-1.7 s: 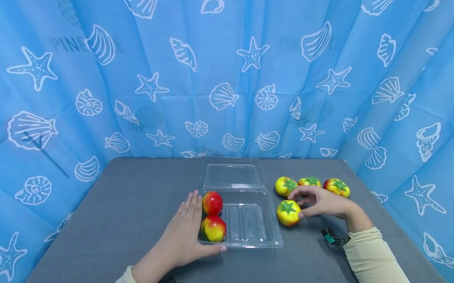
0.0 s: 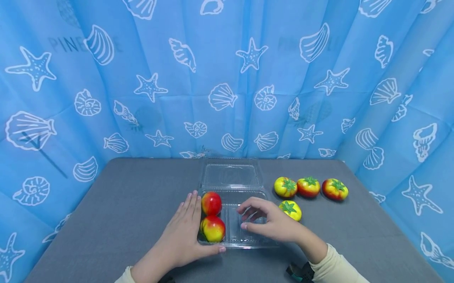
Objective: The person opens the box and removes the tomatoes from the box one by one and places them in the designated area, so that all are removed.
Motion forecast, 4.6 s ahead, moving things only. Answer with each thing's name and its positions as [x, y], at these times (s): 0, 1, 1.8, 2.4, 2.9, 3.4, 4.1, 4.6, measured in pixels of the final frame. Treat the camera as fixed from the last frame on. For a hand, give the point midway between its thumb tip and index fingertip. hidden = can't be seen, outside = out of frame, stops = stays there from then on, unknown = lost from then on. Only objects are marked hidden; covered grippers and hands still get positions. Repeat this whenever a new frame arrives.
yellow-red tomato: [213, 229] [219, 230] [226, 229] [228, 224] [236, 210] [257, 198] [303, 195] [312, 204]
right hand: [244, 219] [233, 227] [231, 225] [235, 220] [246, 208] [267, 196] [314, 192] [323, 200]

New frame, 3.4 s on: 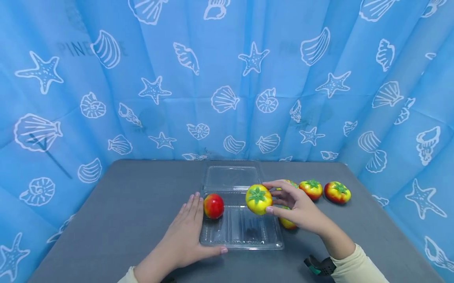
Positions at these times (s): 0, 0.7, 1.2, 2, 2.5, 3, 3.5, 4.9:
yellow-red tomato: [259, 200] [305, 197] [314, 205] [314, 211] [315, 211] [313, 208] stops
right hand: [269, 198] [316, 194] [325, 202] [326, 208] [328, 208] [327, 208] [327, 201] [239, 197]

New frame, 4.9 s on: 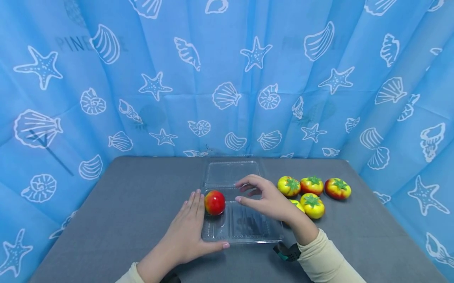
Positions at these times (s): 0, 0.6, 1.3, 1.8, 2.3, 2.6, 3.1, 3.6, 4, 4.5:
yellow-red tomato: [215, 203] [215, 203] [215, 203] [217, 204] [221, 208] [221, 207] [228, 196] [274, 185] [305, 185] [338, 195]
right hand: [240, 195] [237, 192] [221, 193] [218, 204] [223, 206] [222, 206] [235, 192] [284, 184] [316, 185] [347, 197]

